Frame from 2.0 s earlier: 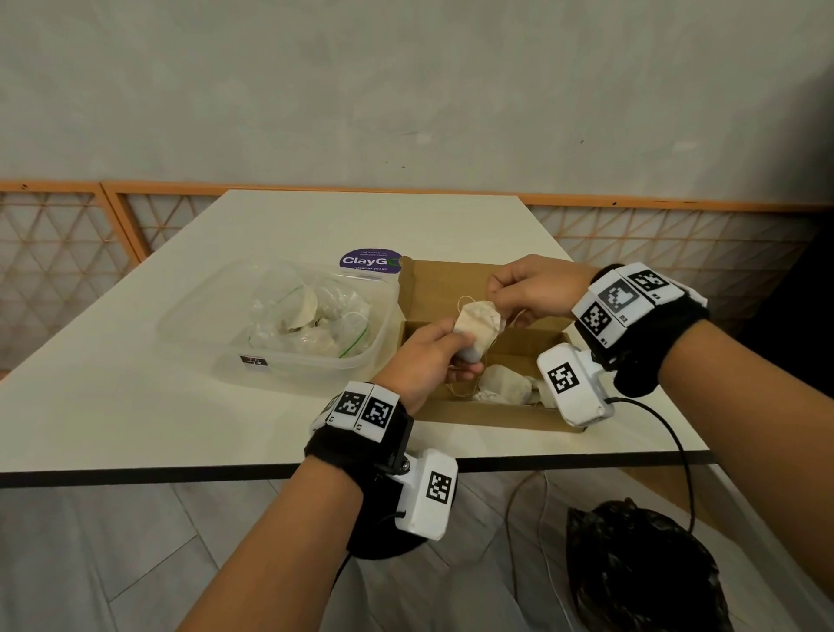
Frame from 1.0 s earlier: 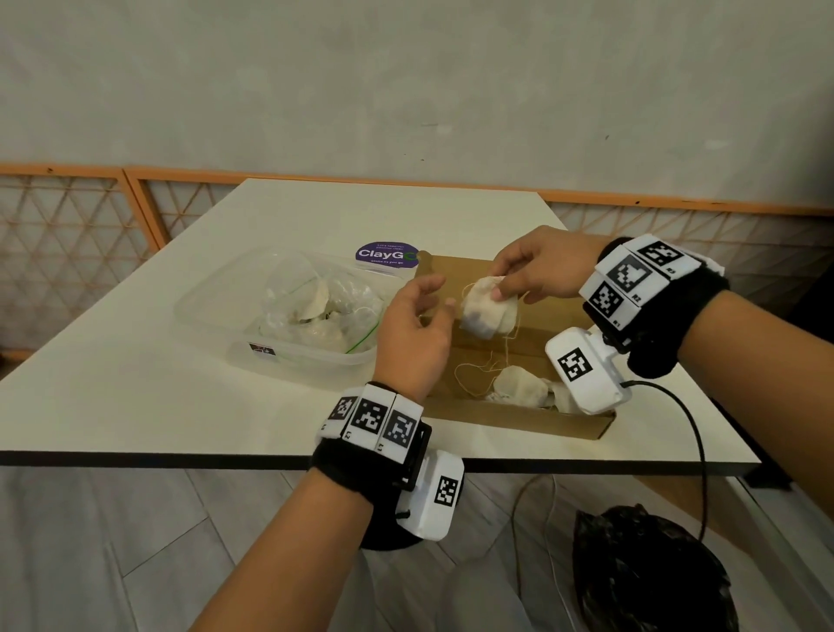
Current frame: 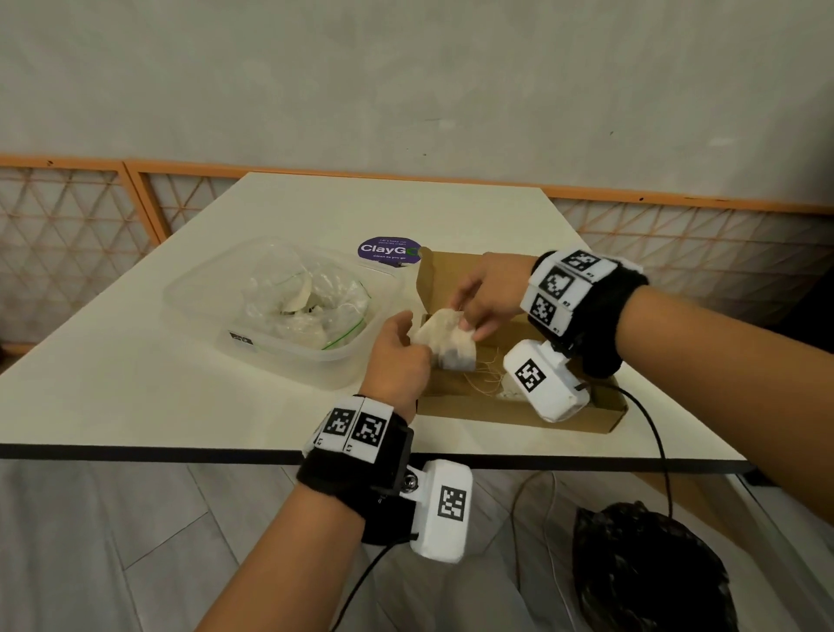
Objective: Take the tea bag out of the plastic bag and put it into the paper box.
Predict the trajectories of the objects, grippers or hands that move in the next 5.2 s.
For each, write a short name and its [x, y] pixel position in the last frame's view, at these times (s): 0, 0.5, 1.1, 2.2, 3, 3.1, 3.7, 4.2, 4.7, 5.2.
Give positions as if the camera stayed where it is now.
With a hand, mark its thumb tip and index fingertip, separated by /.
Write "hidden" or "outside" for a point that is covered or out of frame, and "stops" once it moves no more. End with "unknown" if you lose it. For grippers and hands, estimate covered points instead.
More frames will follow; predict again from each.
left hand: [428, 358]/[410, 315] [427, 347]/[437, 316] [429, 348]/[435, 321] [428, 345]/[437, 321] [432, 321]/[421, 295] [443, 322]/[432, 304] [446, 334]/[441, 337] [448, 349]/[444, 346] [458, 341]/[449, 332] [447, 335]/[446, 342]
right hand: [463, 327]/[446, 320] [462, 323]/[457, 315] [458, 355]/[458, 349] [452, 347]/[450, 351] [463, 341]/[464, 346] [464, 338]/[464, 340] [466, 337]/[469, 344] [461, 328]/[463, 329] [445, 332]/[438, 333] [450, 333]/[439, 317]

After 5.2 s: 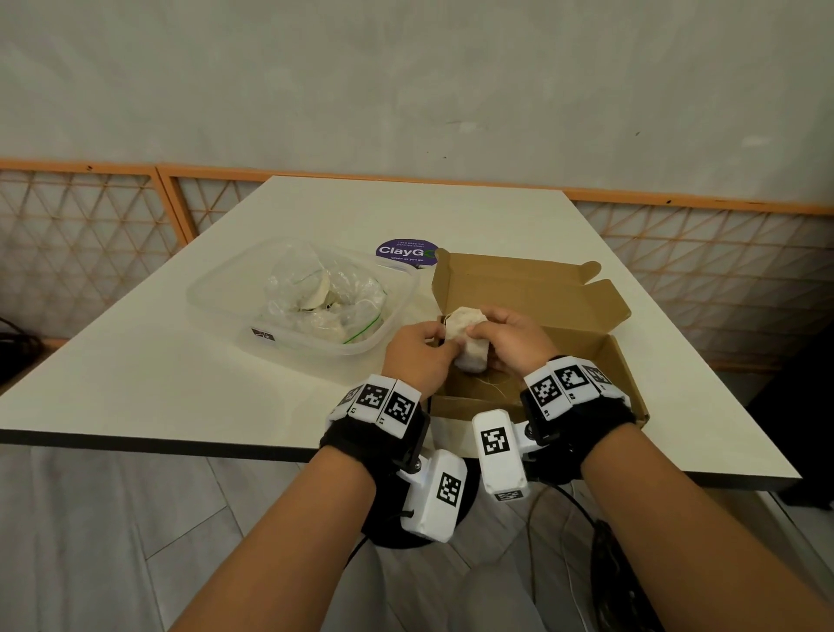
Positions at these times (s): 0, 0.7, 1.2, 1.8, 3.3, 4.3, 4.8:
white tea bag: hidden hidden hidden [560, 392] [516, 333] [520, 349] [515, 339]
white tea bag: hidden hidden hidden [530, 388] [564, 386] [555, 393] [546, 390]
left hand: [462, 337]/[461, 344] [438, 327]/[440, 316] [436, 327]/[437, 317] [436, 329]/[437, 317] [504, 318]/[496, 321] [519, 331]/[515, 333] [503, 321]/[501, 328]
right hand: [466, 334]/[455, 319] [469, 339]/[473, 338] [531, 283]/[521, 279] [570, 390]/[552, 382] [571, 357]/[574, 367] [531, 339]/[535, 310] [579, 386]/[563, 396]

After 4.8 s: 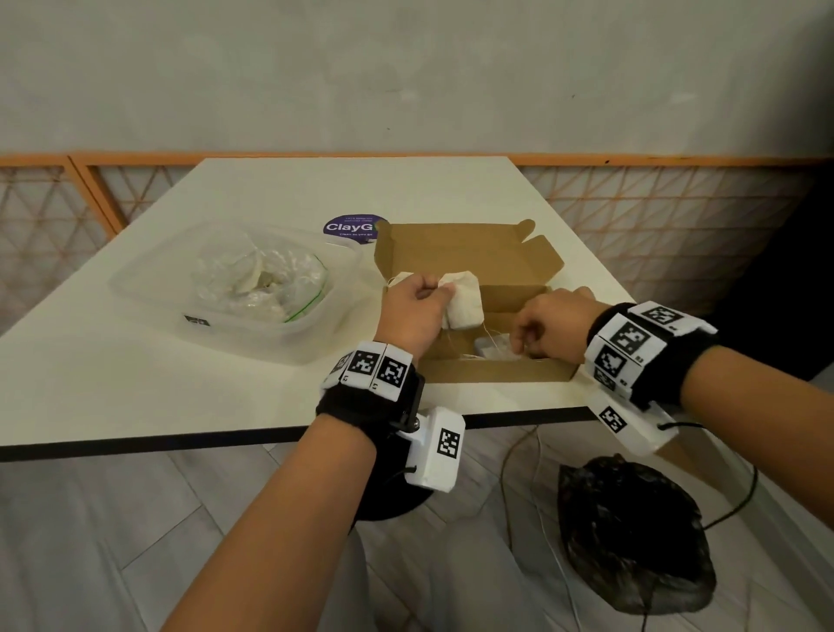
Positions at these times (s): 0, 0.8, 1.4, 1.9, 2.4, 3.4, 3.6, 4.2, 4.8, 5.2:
white tea bag: [496, 347] [475, 296] [464, 301] [457, 298] [459, 298] [433, 283] [428, 286] [444, 293] [440, 274] [446, 306]
white tea bag: hidden hidden hidden hidden hidden [467, 359] [484, 341] [461, 260] [460, 297] [453, 285]
left hand: [450, 285]/[449, 292] [459, 289]/[454, 292] [458, 282]/[456, 286] [448, 280]/[447, 278] [459, 291]/[460, 286] [422, 291]/[438, 275] [419, 294]/[431, 279] [438, 280]/[441, 276] [449, 283]/[449, 280] [433, 278]/[458, 275]
right hand: [527, 340]/[513, 351] [485, 291]/[489, 295] [445, 282]/[455, 276] [446, 278]/[437, 245] [445, 266]/[451, 245] [472, 367]/[475, 371] [486, 344]/[485, 341] [468, 265]/[464, 257] [438, 280]/[443, 271] [432, 268]/[438, 261]

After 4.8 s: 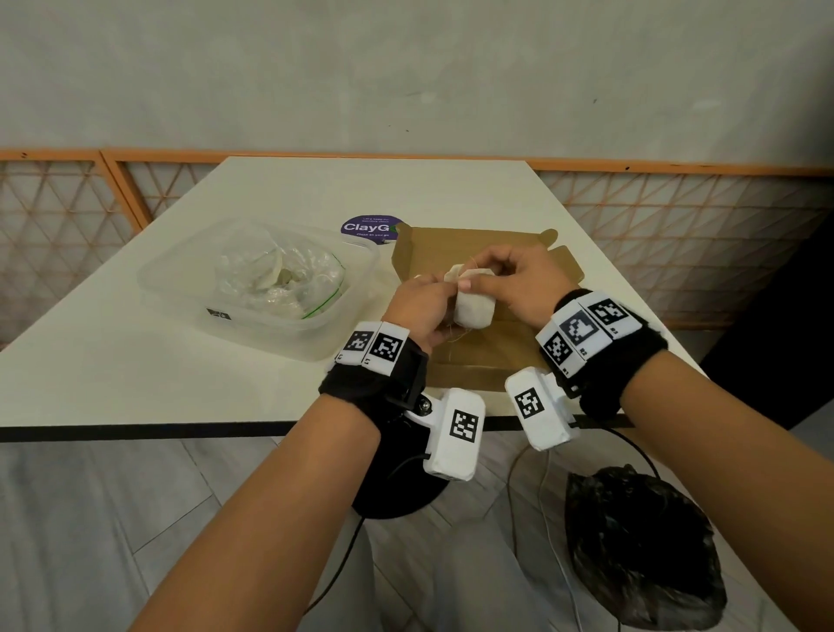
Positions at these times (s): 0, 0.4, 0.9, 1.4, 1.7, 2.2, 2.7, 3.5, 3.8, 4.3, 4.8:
white tea bag: [455, 276] [460, 309] [448, 277] [459, 274] [471, 278] [471, 271] [427, 332] [422, 325] [422, 323] [420, 331] [421, 330]
left hand: [463, 286]/[464, 283] [449, 281]/[473, 278] [437, 292]/[446, 273] [451, 278]/[459, 263] [468, 284]/[469, 260] [423, 259]/[407, 243] [393, 337]/[385, 293] [396, 342]/[386, 301] [394, 338]/[384, 300] [396, 337]/[386, 301] [398, 330]/[391, 295]
right hand: [453, 282]/[458, 274] [447, 270]/[453, 264] [468, 279]/[480, 274] [463, 258]/[476, 256] [467, 259]/[478, 254] [468, 257]/[476, 261] [429, 324]/[426, 306] [428, 345]/[436, 345] [431, 342]/[439, 331] [417, 356]/[434, 342] [451, 322]/[442, 323]

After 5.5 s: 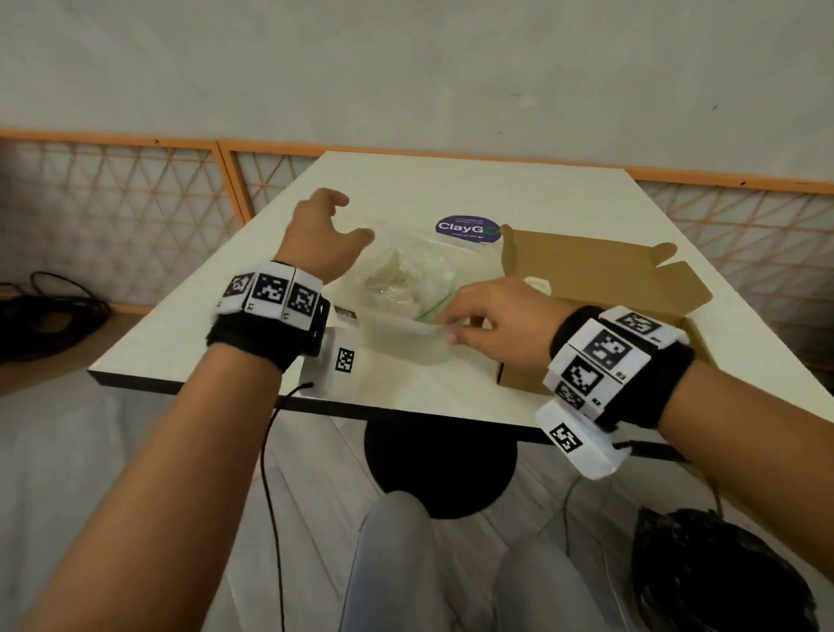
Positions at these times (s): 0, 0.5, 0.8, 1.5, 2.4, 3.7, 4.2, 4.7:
clear plastic zip bag: [405, 281] [395, 296] [394, 284] [390, 272] [420, 259] [422, 293] [418, 289] [424, 296]
handful of white tea bags: [401, 276] hidden hidden hidden [432, 244] [412, 261] [424, 252] [444, 262]
left hand: [370, 227]/[346, 201] [421, 245]/[400, 275] [401, 216]/[391, 258] [414, 224]/[402, 253] [418, 283]/[435, 257] [388, 291]/[395, 249] [391, 291]/[407, 261] [405, 288]/[422, 261]
right hand: [444, 330]/[431, 319] [406, 294]/[392, 275] [411, 287]/[408, 242] [417, 296]/[388, 267] [449, 246]/[431, 223] [429, 272]/[415, 260] [430, 262]/[430, 248] [426, 289]/[428, 230]

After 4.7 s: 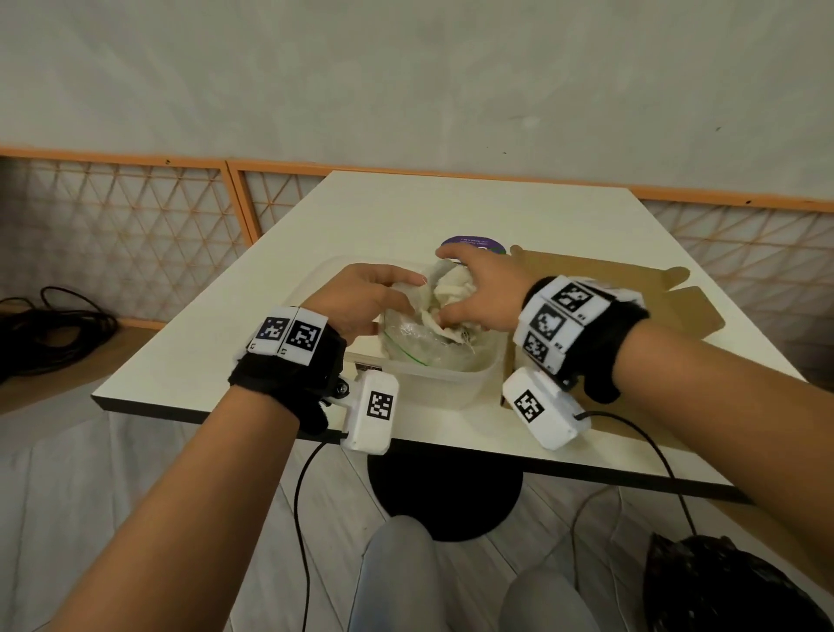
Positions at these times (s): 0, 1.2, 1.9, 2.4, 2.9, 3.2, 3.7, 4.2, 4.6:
clear plastic zip bag: [430, 326] [412, 312] [427, 311] stops
handful of white tea bags: [451, 297] [652, 260] [664, 388] [702, 391] stops
white tea bag: hidden hidden hidden [640, 401] [637, 316] [598, 327] [601, 323] [598, 327] [550, 360]
left hand: [411, 316]/[427, 288] [395, 291]/[397, 270] [601, 277]/[617, 254] [551, 332]/[570, 313] [630, 335]/[613, 309] [596, 327]/[601, 324] [593, 316]/[596, 320] [533, 332]/[537, 292] [510, 354]/[508, 317]
right hand: [432, 317]/[434, 257] [618, 247]/[609, 233] [619, 381]/[594, 355] [641, 403]/[621, 402] [642, 309]/[636, 312] [620, 315]/[616, 322] [609, 330]/[601, 310] [605, 318]/[597, 321] [564, 345]/[562, 336]

